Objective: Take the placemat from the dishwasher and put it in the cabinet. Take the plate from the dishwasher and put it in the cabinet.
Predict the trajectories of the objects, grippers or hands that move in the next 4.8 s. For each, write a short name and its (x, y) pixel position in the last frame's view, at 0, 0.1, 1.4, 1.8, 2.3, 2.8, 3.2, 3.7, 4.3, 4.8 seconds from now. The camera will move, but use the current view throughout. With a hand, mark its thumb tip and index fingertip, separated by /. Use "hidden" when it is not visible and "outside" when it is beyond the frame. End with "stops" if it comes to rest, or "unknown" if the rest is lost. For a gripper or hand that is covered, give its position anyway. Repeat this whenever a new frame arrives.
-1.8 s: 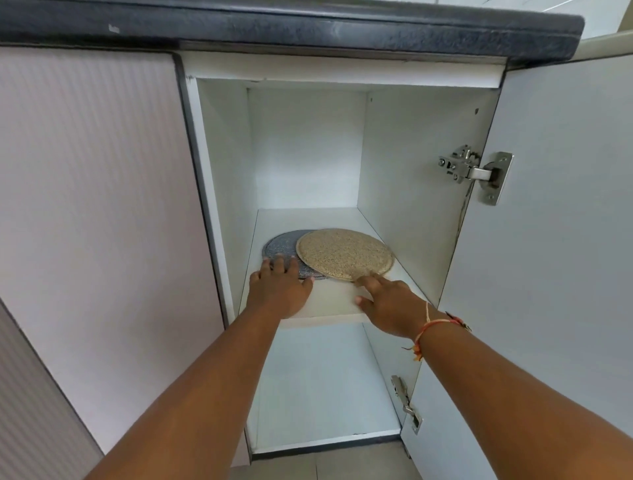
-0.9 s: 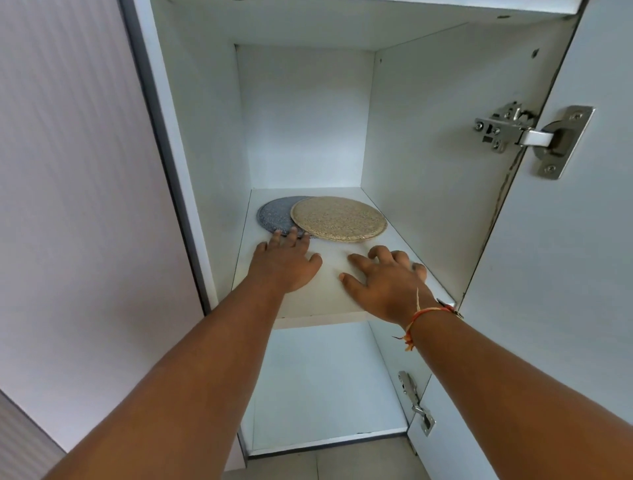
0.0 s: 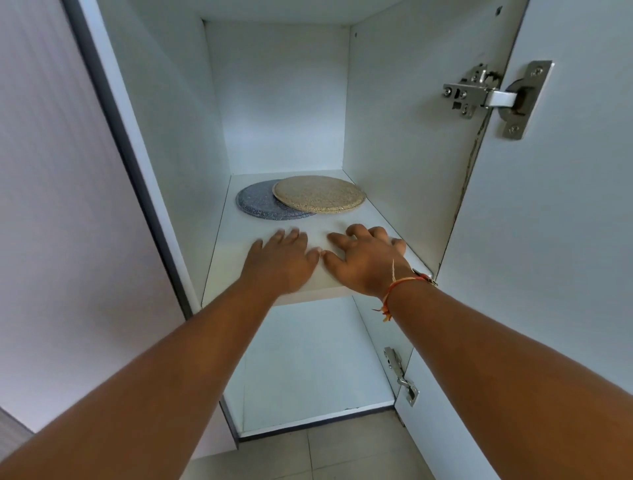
left hand: (315, 245)/(306, 230) (314, 268)/(309, 247) unknown

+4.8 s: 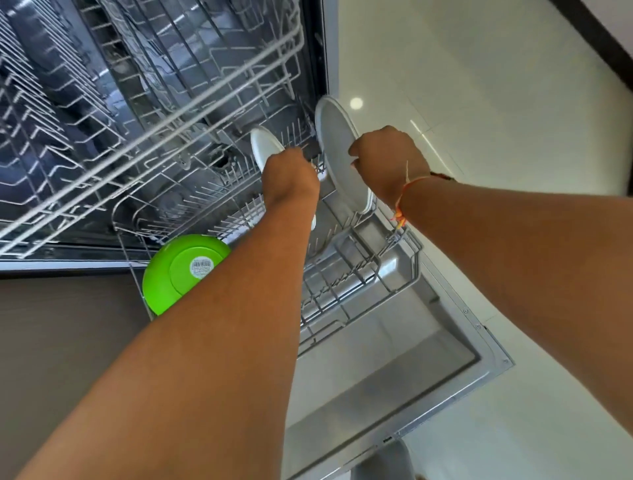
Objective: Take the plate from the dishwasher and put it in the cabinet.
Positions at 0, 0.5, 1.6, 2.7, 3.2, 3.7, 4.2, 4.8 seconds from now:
round white placemat: (277, 168) (294, 233) outside outside outside outside outside outside
round white placemat: (343, 155) (368, 195) outside outside outside outside outside outside
left hand: (301, 164)/(295, 160) (278, 243)/(270, 227) outside outside outside unknown
right hand: (369, 159)/(361, 153) (431, 221)/(417, 180) outside outside outside outside outside outside

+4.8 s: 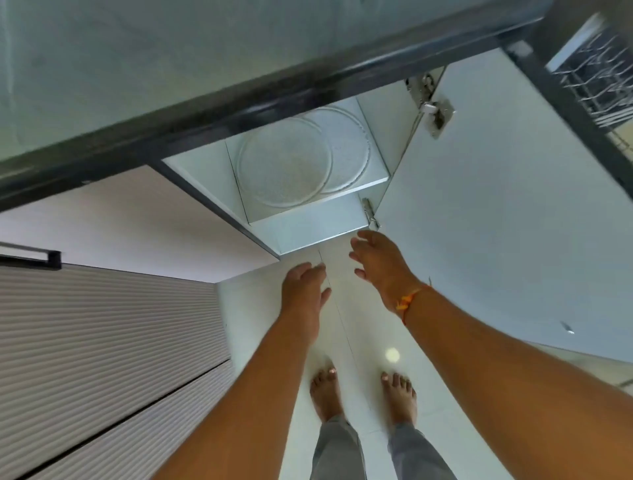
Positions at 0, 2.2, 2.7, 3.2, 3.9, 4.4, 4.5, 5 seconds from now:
green plastic plate: (489, 223) (489, 223) (504, 220) (521, 216) (595, 218) outside outside outside
right hand: (352, 243)/(354, 234) outside (607, 254)/(601, 241) (603, 267)/(597, 255) outside outside outside outside

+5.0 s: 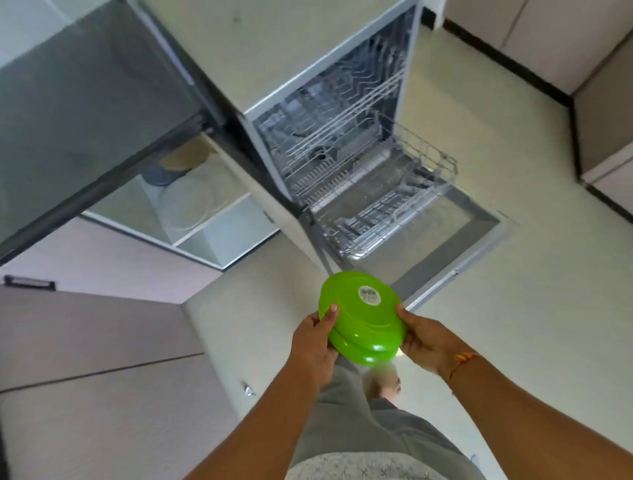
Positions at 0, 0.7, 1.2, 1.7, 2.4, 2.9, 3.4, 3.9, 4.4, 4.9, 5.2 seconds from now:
green plastic plate: (363, 307) (238, 285) (247, 245) (253, 232) (247, 227) (247, 225) (243, 222) stops
green plastic plate: (363, 350) (188, 318) (223, 260) (233, 245) (231, 241) (229, 239) (227, 236) (224, 231) stops
left hand: (338, 305)/(339, 312) (177, 330)/(181, 327) (222, 262)/(222, 263) (231, 248)/(230, 249) (233, 248)/(228, 248) unknown
right hand: (393, 310)/(382, 312) (256, 286)/(262, 287) (255, 243)/(261, 244) (259, 233)/(263, 233) (253, 239)/(256, 236) (258, 237)/(262, 233) (253, 234)/(256, 232) (249, 250)/(258, 244) (232, 284)/(243, 267) (242, 274)/(254, 232) (285, 222)/(299, 212)

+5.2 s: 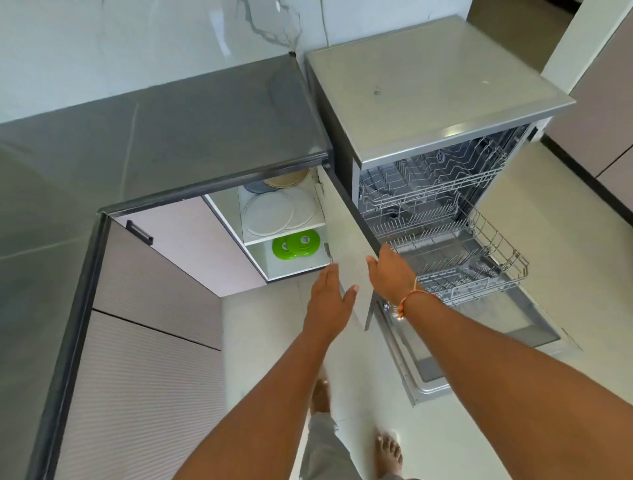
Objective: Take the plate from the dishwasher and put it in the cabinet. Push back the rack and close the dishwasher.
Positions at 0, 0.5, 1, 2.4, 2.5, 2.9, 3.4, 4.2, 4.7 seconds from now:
cabinet door with black handle: (348, 238) (333, 239) (309, 230) (284, 225) stops
left hand: (354, 286)/(334, 264) (310, 264)/(318, 267) (219, 229)/(233, 241) (229, 210)/(222, 210) (239, 214)/(227, 216) (352, 270)/(339, 251) (455, 336)/(436, 302) (446, 288)/(434, 301) (436, 295)/(439, 297)
right hand: (369, 258)/(381, 255) (310, 261)/(317, 267) (248, 223)/(250, 218) (255, 209)/(275, 196) (272, 215)/(293, 204) (361, 249)/(380, 234) (478, 319)/(495, 296) (486, 276)/(497, 289) (463, 271)/(467, 278)

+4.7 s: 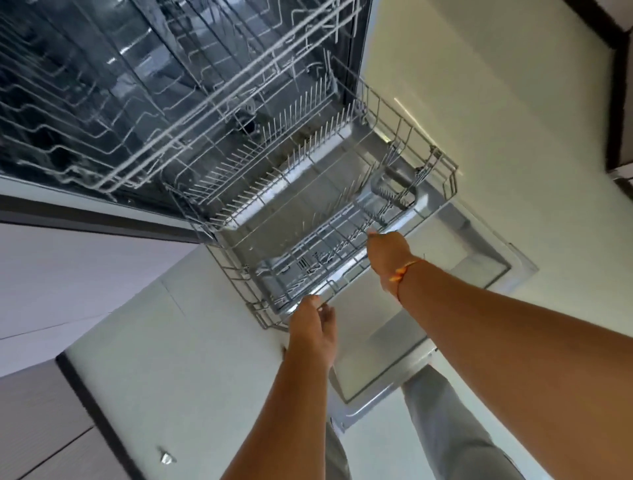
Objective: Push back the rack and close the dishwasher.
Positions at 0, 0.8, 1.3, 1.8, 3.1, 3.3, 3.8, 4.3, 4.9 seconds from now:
lower wire dishwasher rack: (312, 193) (256, 136) (247, 123) (234, 198) (234, 198) (234, 198) (234, 198) hidden hidden
steel dishwasher door: (376, 277) (376, 277) (376, 277) (376, 277) (366, 269) (372, 268) (386, 240) (299, 100) outside
left hand: (321, 302)/(327, 304) (259, 210)/(259, 207) (244, 182)/(242, 180) (275, 217)/(270, 212) (414, 381)/(404, 352) (423, 396)/(406, 362) (369, 385)/(350, 323) (219, 247)/(158, 147) (108, 109)/outside
right hand: (355, 243)/(366, 243) (298, 173)/(301, 158) (289, 165)/(301, 143) (313, 213)/(328, 195) (447, 309)/(438, 320) (462, 312)/(448, 327) (467, 282)/(477, 302) (415, 101)/(372, 39) outside

